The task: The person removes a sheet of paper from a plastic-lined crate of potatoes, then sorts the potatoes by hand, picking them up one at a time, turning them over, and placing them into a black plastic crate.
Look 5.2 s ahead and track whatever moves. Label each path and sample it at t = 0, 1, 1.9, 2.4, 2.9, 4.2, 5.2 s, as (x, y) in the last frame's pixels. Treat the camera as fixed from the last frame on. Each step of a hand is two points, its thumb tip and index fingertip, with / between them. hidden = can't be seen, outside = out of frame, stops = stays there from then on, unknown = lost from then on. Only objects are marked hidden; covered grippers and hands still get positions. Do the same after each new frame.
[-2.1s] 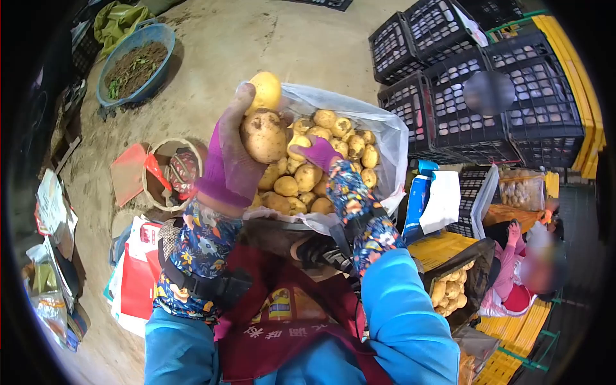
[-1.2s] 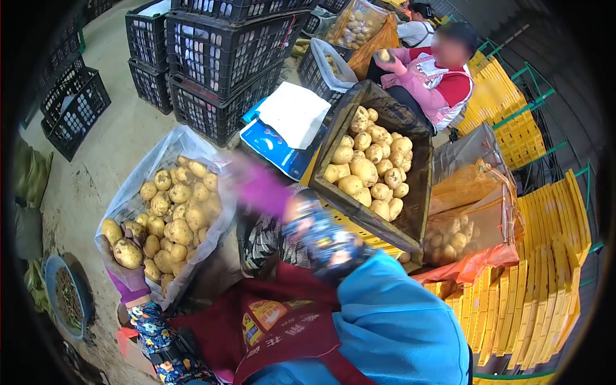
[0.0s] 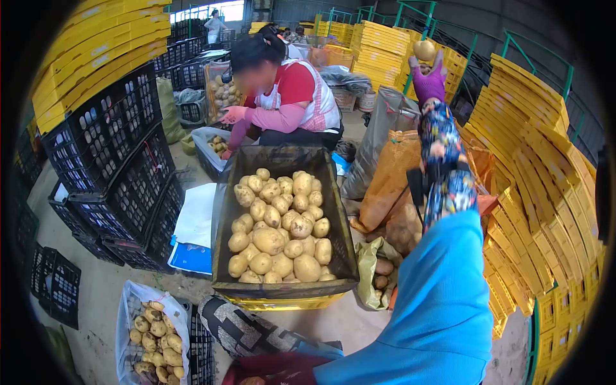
round dirt-patched potato: hidden (142, 355) (129, 359) (126, 362) (133, 361) (135, 377) (141, 378)
left hand: (140, 363)/(141, 362) (109, 379)/(112, 374) (115, 368)/(117, 359) (127, 371)/(115, 357) (138, 369)/(121, 357) (117, 368)/(117, 367) (122, 367)/(123, 360)
right hand: (409, 59)/(430, 52) (157, 320)/(148, 316) (124, 342)/(123, 338) (115, 342)/(120, 345) (123, 347)/(126, 341) (137, 359)/(129, 346) (128, 352)/(135, 360)

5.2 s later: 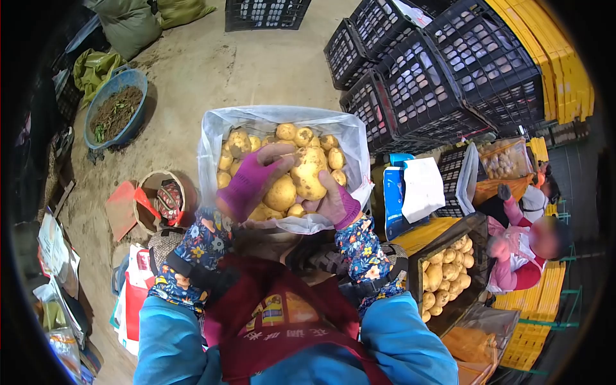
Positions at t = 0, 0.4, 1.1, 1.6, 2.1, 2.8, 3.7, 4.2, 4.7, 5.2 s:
large long dirt-patched potato: (309, 173) (312, 184) (329, 178) (454, 303) hidden hidden hidden hidden hidden hidden
large oval potato: hidden hidden hidden hidden hidden (293, 155) (281, 159) (287, 172) (310, 174) (448, 255)
left hand: (289, 160)/(293, 153) (291, 173)/(297, 168) (305, 171)/(311, 151) (277, 147)/(285, 140) (236, 127)/(254, 125) (301, 165)/(279, 144) (278, 157)/(280, 142) (264, 146)/(290, 157) (317, 196)/(305, 153) (300, 161)/(304, 169)
right hand: (322, 171)/(299, 172) (324, 181)/(303, 174) (361, 187)/(324, 160) (453, 309)/(453, 298) (327, 201)/(319, 181) (289, 179)/(300, 134) (304, 152)/(304, 151) (306, 148)/(311, 137) (324, 164)/(328, 147) (450, 253)/(450, 240)

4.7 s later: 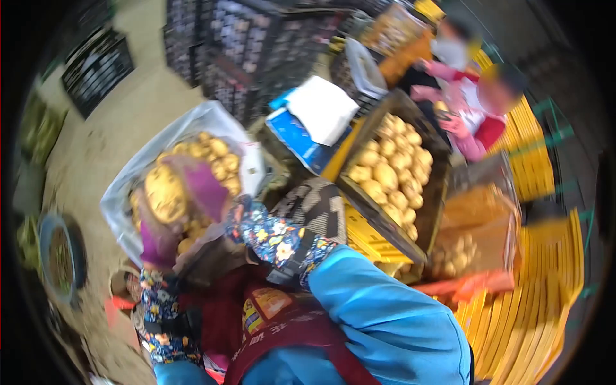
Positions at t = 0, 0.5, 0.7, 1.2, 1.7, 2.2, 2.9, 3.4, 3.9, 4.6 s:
large oval potato: (166, 193) (355, 156) (370, 177) hidden hidden hidden hidden hidden hidden hidden
round muddy potato: hidden hidden hidden hidden (166, 183) (157, 196) (158, 195) (154, 189) (184, 173) (376, 170)
left hand: (177, 207)/(154, 180) (151, 191)/(168, 190) (127, 200)/(145, 193) (81, 220)/(103, 203) (169, 203)/(150, 186) (171, 211)/(139, 183) (164, 210)/(133, 185) (135, 195)/(141, 187) (153, 204)/(154, 187) (136, 202)/(143, 195)
right hand: (171, 176)/(166, 159) (353, 153)/(346, 139) (362, 180)/(366, 165) (218, 201)/(213, 191) (166, 183)/(154, 171) (157, 174)/(158, 170) (162, 167)/(163, 171) (165, 171)/(164, 165) (178, 198)/(190, 138) (374, 180)/(375, 157)

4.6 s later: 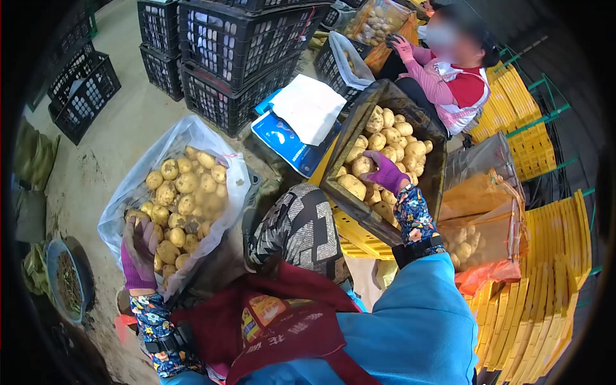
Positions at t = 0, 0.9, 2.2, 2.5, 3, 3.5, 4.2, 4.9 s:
round muddy potato: (364, 167) (375, 145) hidden hidden hidden hidden hidden hidden
smooth round potato: hidden hidden hidden hidden (121, 242) (123, 254) (126, 261) (110, 258)
oval yellow potato: hidden hidden hidden hidden hidden (205, 230) (116, 226) (89, 239)
left hand: (128, 225)/(135, 216) (131, 221)/(138, 211) (106, 244)/(112, 231) (91, 257)/(97, 242) (107, 245)/(107, 237) (110, 241)/(115, 234) (106, 239)/(115, 221) (83, 247)/(101, 230)
right hand: (362, 178)/(363, 153) (363, 164)/(385, 120) (366, 107)/(370, 101) (177, 205)/(168, 187) (125, 226)/(134, 238) (207, 232)/(198, 232) (124, 207)/(130, 211) (175, 265)/(172, 262)

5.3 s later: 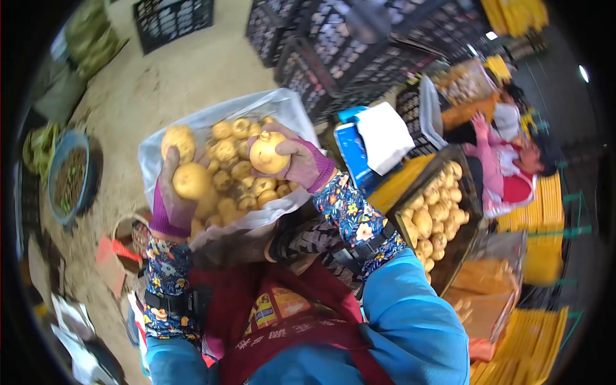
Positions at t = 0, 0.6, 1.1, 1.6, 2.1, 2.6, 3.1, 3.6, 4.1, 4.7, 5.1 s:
smooth round potato: (192, 181) (238, 193) (409, 223) (438, 244) hidden hidden hidden hidden hidden hidden hidden
oval yellow potato: (178, 144) (238, 162) (428, 194) hidden hidden hidden hidden hidden hidden hidden hidden
round yellow potato: (269, 152) (512, 256) hidden hidden hidden hidden hidden hidden hidden hidden hidden
plump golden potato: hidden hidden hidden hidden hidden hidden hidden (186, 163) (193, 160) (163, 161) (227, 187)
pale oblong potato: hidden hidden hidden hidden hidden hidden hidden hidden hidden (223, 182) (240, 151)
left hand: (179, 155)/(191, 144) (273, 173)/(261, 149) (423, 213)/(425, 182) (446, 238)/(449, 224) (396, 154)/(387, 150) (151, 158)/(162, 153) (118, 160)/(135, 153) (183, 163)/(183, 155) (191, 171)/(184, 147) (141, 149)/(164, 140) (218, 162)/(229, 153)
right hand: (281, 143)/(265, 130) (512, 260)/(521, 254) (482, 256)/(492, 238) (445, 260)/(449, 248) (424, 248)/(421, 237) (411, 209)/(410, 192) (190, 236)/(188, 226) (193, 149)/(188, 149) (211, 156)/(212, 137) (224, 174)/(215, 180) (244, 142)/(235, 140)

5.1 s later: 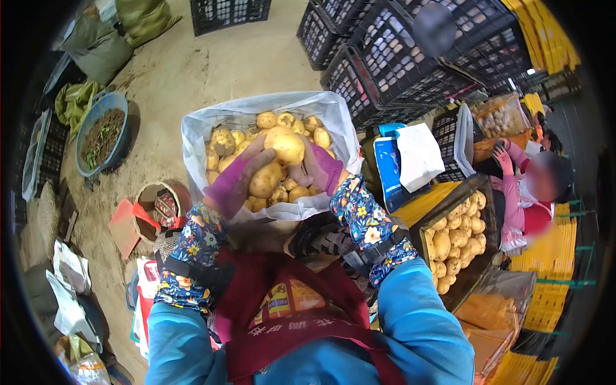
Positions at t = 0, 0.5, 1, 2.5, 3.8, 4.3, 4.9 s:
plump golden potato: (266, 179) (269, 168) (321, 174) hidden hidden hidden hidden
pale oblong potato: (285, 145) (375, 176) (441, 238) hidden hidden hidden hidden
large oblong potato: hidden hidden hidden hidden (215, 159) (250, 180) (254, 186)
speckled yellow potato: hidden hidden hidden hidden (248, 145) (261, 134) (268, 147)
left hand: (262, 153)/(273, 146) (267, 141)/(282, 148) (331, 184)/(326, 149) (148, 127)/(167, 119) (200, 135)/(208, 130) (250, 141)/(258, 129) (251, 147)/(262, 142)
right hand: (291, 138)/(281, 133) (384, 180)/(380, 161) (435, 244)/(443, 225) (229, 196)/(225, 174) (252, 143)/(244, 132) (260, 137)/(258, 119) (266, 132)/(266, 124)

